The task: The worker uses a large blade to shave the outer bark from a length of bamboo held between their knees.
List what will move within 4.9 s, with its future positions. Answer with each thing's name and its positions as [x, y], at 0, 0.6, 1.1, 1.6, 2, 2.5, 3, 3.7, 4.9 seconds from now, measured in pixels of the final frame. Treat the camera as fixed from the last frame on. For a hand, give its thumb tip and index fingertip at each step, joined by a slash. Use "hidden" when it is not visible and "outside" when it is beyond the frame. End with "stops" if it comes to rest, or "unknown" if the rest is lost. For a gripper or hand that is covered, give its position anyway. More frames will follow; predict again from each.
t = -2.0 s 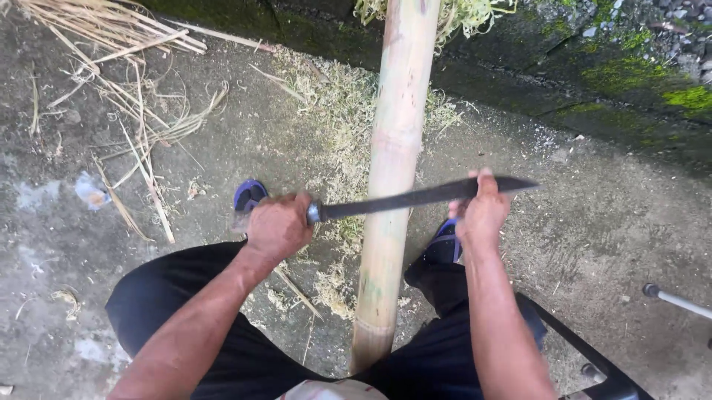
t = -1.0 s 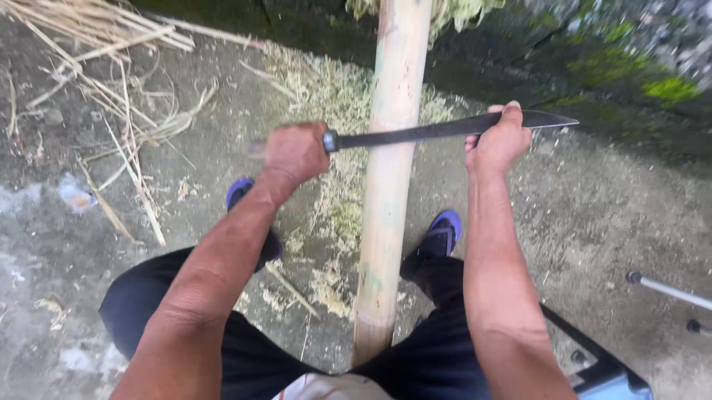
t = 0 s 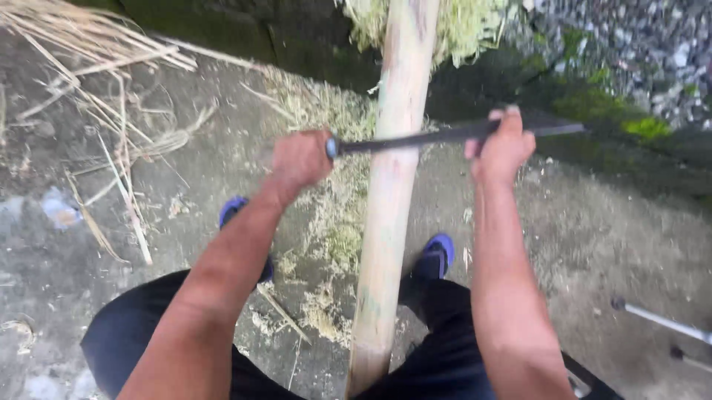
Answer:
machete with wooden handle: [425, 138] [408, 182] [427, 132] [425, 111] [426, 108] [364, 183] [389, 129] [383, 130] [382, 120]
left hand: [321, 133]/[318, 135] [315, 169]/[311, 168] [318, 132]/[317, 134] [320, 136]/[321, 133] [312, 126]/[318, 118] [294, 185]/[293, 179] [320, 127]/[319, 122] [295, 147]/[297, 137] [336, 146]/[305, 146]
right hand: [522, 102]/[500, 111] [500, 158]/[481, 162] [526, 102]/[502, 107] [513, 81]/[495, 94] [521, 70]/[498, 81] [463, 171]/[455, 180] [481, 128]/[473, 132] [483, 115]/[496, 100] [432, 138]/[451, 135]

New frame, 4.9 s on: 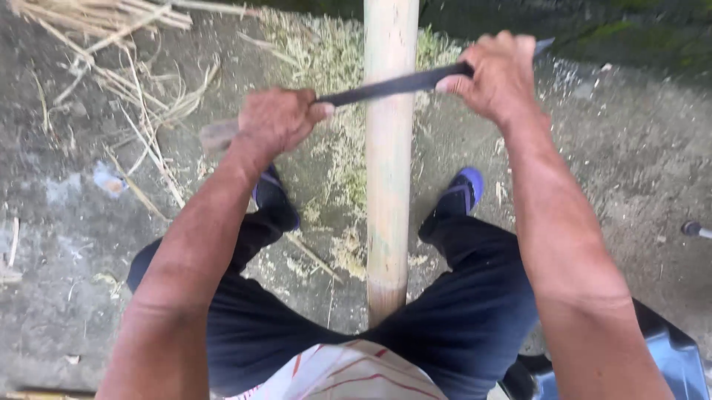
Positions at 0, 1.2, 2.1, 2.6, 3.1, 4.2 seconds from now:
machete with wooden handle: [378, 89] [364, 148] [367, 213] [369, 145] [372, 147] [382, 121]
left hand: [333, 124]/[306, 129] [341, 161]/[314, 173] [341, 232]/[313, 239] [343, 154]/[315, 173] [348, 162]/[321, 174] [349, 138]/[326, 143]
right hand: [437, 99]/[460, 92] [430, 140]/[453, 134] [425, 207]/[449, 193] [426, 135]/[457, 134] [429, 140]/[457, 132] [427, 125]/[456, 102]

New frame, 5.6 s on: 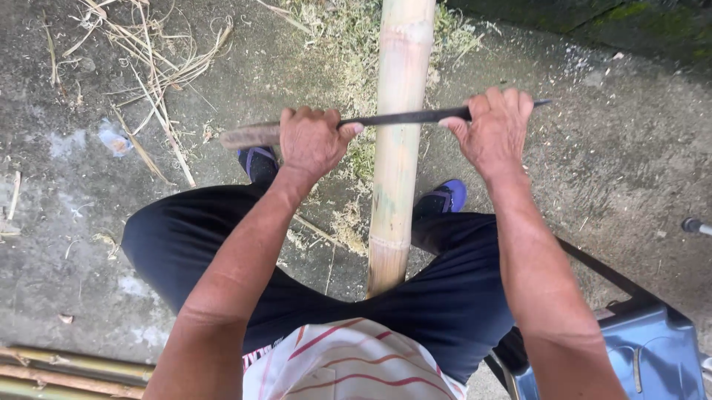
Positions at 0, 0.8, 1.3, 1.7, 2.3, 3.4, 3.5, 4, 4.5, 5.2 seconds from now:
machete with wooden handle: [385, 119] [381, 63] [384, 81] [376, 176] [393, 67] [382, 53] [379, 56] [370, 219] [377, 69] [376, 69]
left hand: [363, 129]/[331, 141] [364, 73]/[332, 91] [367, 91]/[337, 99] [354, 184]/[325, 195] [367, 76]/[335, 94] [347, 68]/[321, 85] [345, 71]/[320, 86] [340, 227]/[320, 229] [348, 86]/[321, 95] [355, 82]/[321, 95]
right hand: [436, 126]/[468, 119] [440, 64]/[470, 55] [442, 91]/[470, 79] [428, 183]/[458, 168] [441, 77]/[479, 75] [424, 56]/[464, 46] [425, 64]/[461, 47] [412, 229]/[437, 211] [425, 73]/[457, 62] [433, 77]/[466, 67]

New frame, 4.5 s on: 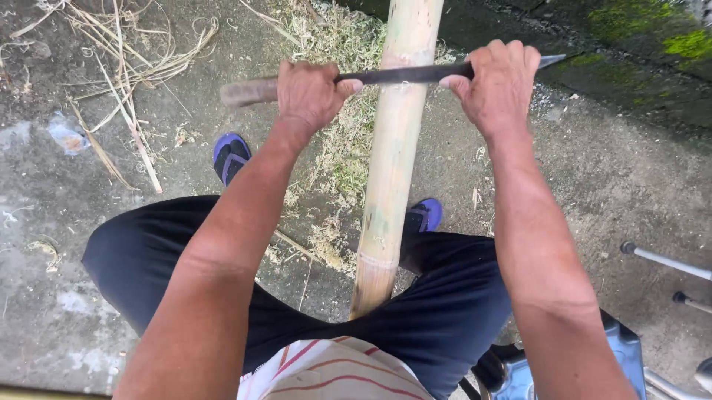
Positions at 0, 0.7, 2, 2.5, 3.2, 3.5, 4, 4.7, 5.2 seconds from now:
machete with wooden handle: [393, 76] [391, 75] [411, 191] [383, 138] [406, 73] [409, 61] [402, 104] [397, 104] [368, 218]
left hand: [364, 88]/[331, 95] [371, 85]/[333, 94] [351, 233]/[338, 243] [334, 198]/[320, 216] [369, 92]/[343, 105] [366, 80]/[344, 92] [359, 117]/[336, 128] [358, 114]/[328, 125] [336, 219]/[314, 219]
right hand: [439, 84]/[470, 78] [446, 90]/[474, 83] [416, 210]/[456, 186] [363, 237]/[358, 235] [477, 66]/outside [480, 62]/[514, 41] [463, 110]/[493, 96] [453, 115]/[485, 111] [425, 232]/[448, 215]

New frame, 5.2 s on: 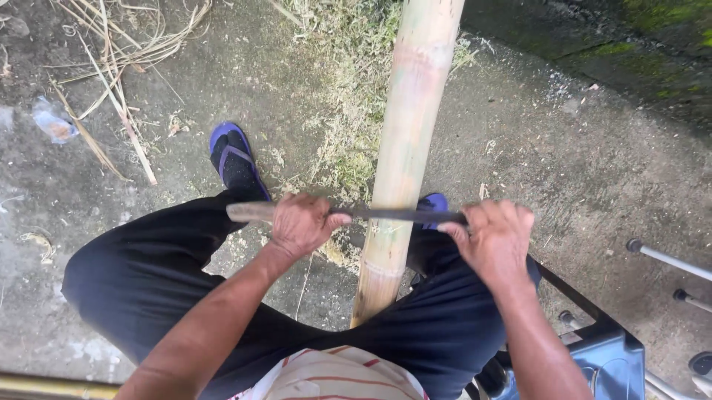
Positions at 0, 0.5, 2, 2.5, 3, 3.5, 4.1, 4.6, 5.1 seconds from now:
machete with wooden handle: [380, 213] [405, 141] [395, 190] [406, 76] [397, 124] [377, 216] [401, 93] [379, 210] [388, 219]
left hand: [348, 215]/[322, 214] [362, 153]/[331, 160] [376, 198]/[336, 203] [386, 90]/[346, 92] [370, 134]/[332, 144] [356, 220]/[322, 221] [366, 110]/[332, 115] [323, 206]/[304, 204] [338, 191]/[322, 184]
right hand: [441, 228]/[465, 211] [466, 154]/[496, 145] [460, 209]/[489, 196] [484, 89]/[513, 72] [467, 139]/[490, 131] [441, 230]/[467, 216] [467, 106]/[497, 97] [464, 221]/[479, 210] [489, 229]/[478, 207]

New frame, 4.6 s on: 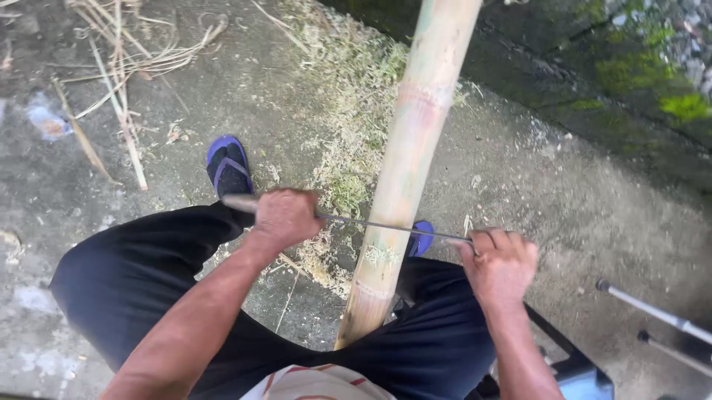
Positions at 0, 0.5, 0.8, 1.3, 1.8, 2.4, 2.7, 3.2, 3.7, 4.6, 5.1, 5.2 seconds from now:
machete with wooden handle: [380, 226] [389, 235] [421, 116] [421, 82] [419, 113] [429, 103] [415, 117] [416, 122] [377, 251] [391, 210] [425, 122] [431, 120]
left hand: [326, 219]/[308, 216] [342, 205]/[327, 198] [340, 104]/[336, 109] [344, 113]/[333, 111] [368, 111]/[353, 95] [390, 109]/[367, 110] [385, 118]/[353, 127] [388, 127]/[356, 125] [347, 255]/[326, 247] [352, 211]/[334, 216] [380, 130]/[355, 138] [380, 130]/[356, 136]
right hand: [459, 240]/[474, 231] [482, 250]/[472, 228] [507, 109]/[514, 123] [506, 125]/[501, 121] [504, 135]/[504, 127] [493, 124]/[514, 115] [478, 135]/[494, 123] [475, 143]/[500, 128] [425, 272]/[447, 253] [425, 222]/[452, 206] [466, 133]/[489, 121] [468, 133]/[490, 112]

